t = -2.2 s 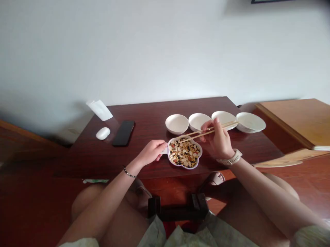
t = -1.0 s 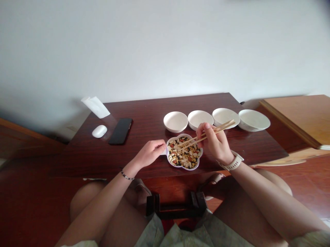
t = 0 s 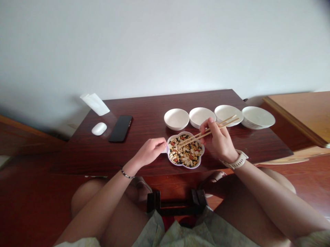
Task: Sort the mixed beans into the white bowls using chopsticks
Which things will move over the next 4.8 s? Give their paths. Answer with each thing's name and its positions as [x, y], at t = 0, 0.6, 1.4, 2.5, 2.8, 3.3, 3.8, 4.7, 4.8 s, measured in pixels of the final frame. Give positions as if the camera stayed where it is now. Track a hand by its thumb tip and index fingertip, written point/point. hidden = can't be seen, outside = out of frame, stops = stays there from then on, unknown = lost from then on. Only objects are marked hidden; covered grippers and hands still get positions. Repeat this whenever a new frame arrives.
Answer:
pair of wooden chopsticks: [208, 132] [209, 132] [207, 132] [211, 131] [212, 131] [211, 131] [217, 129] [313, 111] [316, 114]
reddish-brown bean: hidden hidden hidden hidden hidden hidden [183, 143] [260, 110] [262, 112]
right hand: [209, 119]/[202, 133] [209, 119]/[202, 133] [206, 120]/[201, 133] [209, 118]/[203, 132] [209, 118]/[204, 132] [209, 119]/[204, 133] [218, 115]/[211, 130] outside outside

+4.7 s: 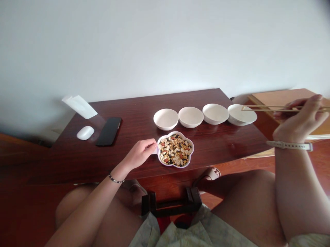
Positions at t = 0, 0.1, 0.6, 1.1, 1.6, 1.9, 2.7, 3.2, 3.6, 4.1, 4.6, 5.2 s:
pair of wooden chopsticks: [286, 108] [290, 110] [287, 110] [235, 112] [198, 129] [198, 131] [200, 130] [203, 131] [203, 130] [214, 130] [266, 114] [285, 111]
reddish-brown bean: hidden hidden hidden hidden hidden hidden hidden hidden [175, 138] [178, 136] [221, 112] [244, 119]
right hand: [329, 100]/[303, 106] [320, 103]/[304, 108] [306, 102]/[290, 107] [240, 97]/[229, 112] [195, 122]/[191, 133] [193, 123]/[191, 134] [196, 122]/[192, 134] [200, 122]/[195, 135] [201, 121]/[196, 134] [212, 119]/[204, 133] [294, 100]/[265, 112] [326, 105]/[295, 109]

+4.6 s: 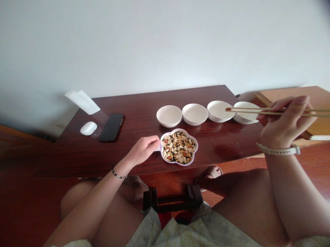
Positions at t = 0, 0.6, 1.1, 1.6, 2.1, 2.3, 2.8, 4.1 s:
pair of wooden chopsticks: [277, 111] [297, 109] [280, 105] [216, 121] [206, 127] [205, 127] [205, 127] [222, 117]
reddish-brown bean: [228, 109] [251, 117] hidden hidden hidden hidden hidden hidden
right hand: [312, 96]/[276, 109] outside/[309, 107] [303, 95]/[279, 104] [220, 106]/[214, 120] [204, 115]/[200, 128] [204, 116]/[198, 128] [205, 115]/[200, 127] [230, 102]/[219, 117]

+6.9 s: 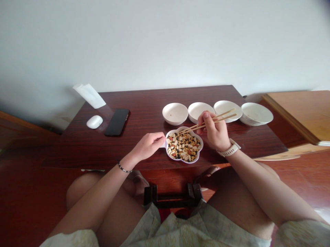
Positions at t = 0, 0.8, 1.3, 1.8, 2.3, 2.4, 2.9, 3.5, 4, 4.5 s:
pair of wooden chopsticks: [207, 123] [211, 122] [213, 120] [209, 122] [202, 123] [200, 125] [198, 125] [197, 126] [197, 126] [196, 129]
right hand: [205, 113]/[198, 126] [209, 112]/[202, 125] [209, 111]/[202, 124] [207, 112]/[201, 124] [202, 112]/[196, 124] [201, 113]/[194, 125] [198, 113]/[194, 125] [197, 113]/[194, 125] [197, 114]/[193, 126] [196, 116]/[192, 129]

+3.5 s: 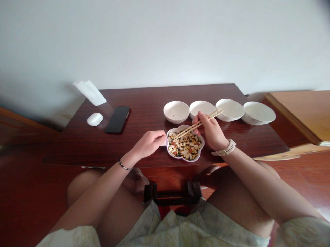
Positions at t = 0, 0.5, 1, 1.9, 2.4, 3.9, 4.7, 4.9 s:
pair of wooden chopsticks: [199, 124] [198, 124] [198, 127] [198, 128] [198, 128] [204, 125] [211, 121] [241, 110]
reddish-brown bean: hidden hidden hidden hidden hidden hidden [180, 137] [198, 120]
right hand: [199, 111]/[195, 123] [199, 111]/[194, 124] [198, 114]/[193, 127] [196, 117]/[192, 129] [194, 118]/[191, 131] [201, 113]/[196, 128] [214, 105]/[208, 120] [252, 92]/[237, 109]

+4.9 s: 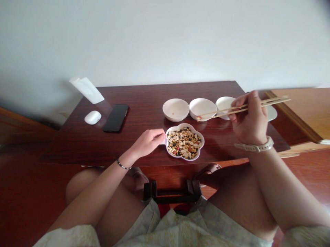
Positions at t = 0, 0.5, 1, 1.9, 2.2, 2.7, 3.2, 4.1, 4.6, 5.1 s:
pair of wooden chopsticks: [243, 108] [306, 108] [290, 107] [259, 106] [219, 118] [207, 121] [204, 121] [223, 116] [225, 112] [215, 106]
reddish-brown bean: [199, 118] [257, 102] hidden hidden hidden hidden hidden hidden hidden hidden
small yellowish bean: hidden hidden hidden hidden hidden hidden hidden [187, 128] [187, 118] [177, 112]
right hand: [256, 88]/[240, 107] outside/[324, 106] unknown

